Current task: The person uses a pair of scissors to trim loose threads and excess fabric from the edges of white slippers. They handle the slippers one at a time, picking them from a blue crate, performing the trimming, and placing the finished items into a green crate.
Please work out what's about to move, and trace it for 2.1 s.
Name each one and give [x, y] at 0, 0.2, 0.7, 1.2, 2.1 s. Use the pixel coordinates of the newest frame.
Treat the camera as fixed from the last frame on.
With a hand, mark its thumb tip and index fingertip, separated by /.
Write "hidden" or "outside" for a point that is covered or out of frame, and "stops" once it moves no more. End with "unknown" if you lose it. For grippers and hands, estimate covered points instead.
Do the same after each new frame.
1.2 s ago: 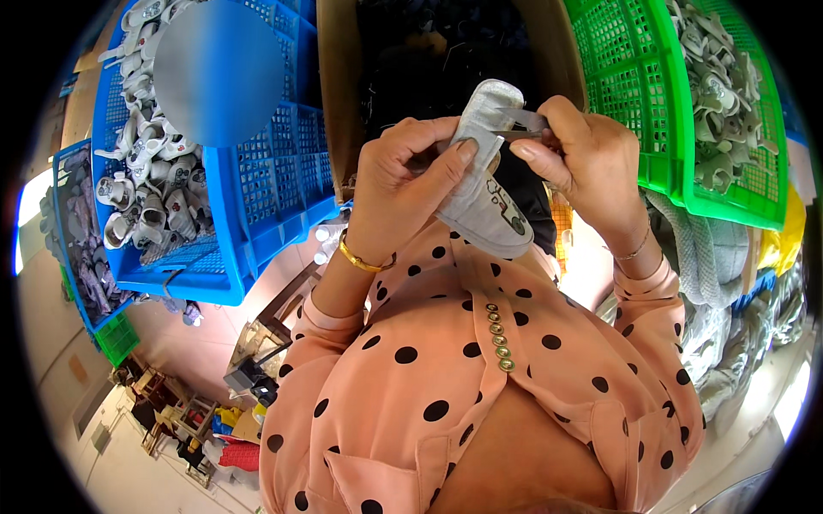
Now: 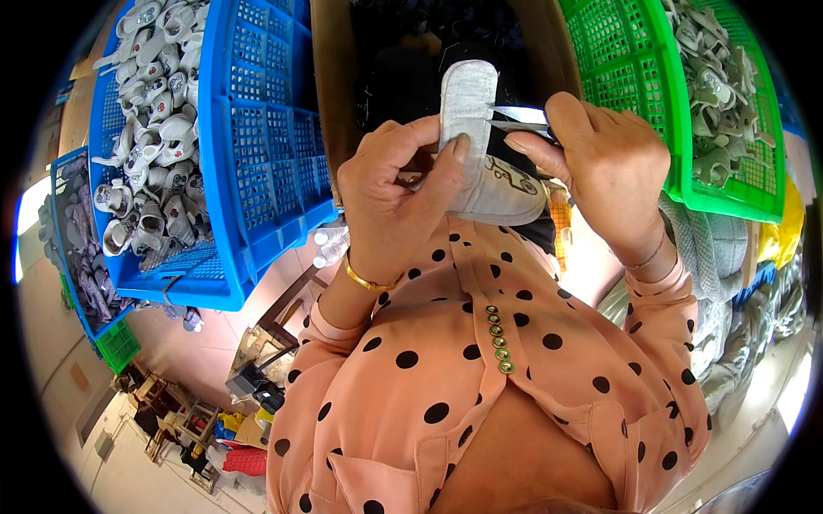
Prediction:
small white slipper with strap: [481, 167] [482, 169] [475, 174] [464, 199] [459, 217]
metal thread-snipping scissors: [530, 121] [526, 120] [507, 118] [487, 158] [499, 175]
left hand: [463, 152]/[454, 125] [463, 153]/[454, 129] [458, 153]/[461, 144] [455, 174]/[458, 181] [453, 182]/[460, 183]
right hand: [513, 145]/[577, 143] [509, 139]/[572, 140] [492, 140]/[536, 132] [478, 173]/[514, 170] [489, 191]/[533, 180]

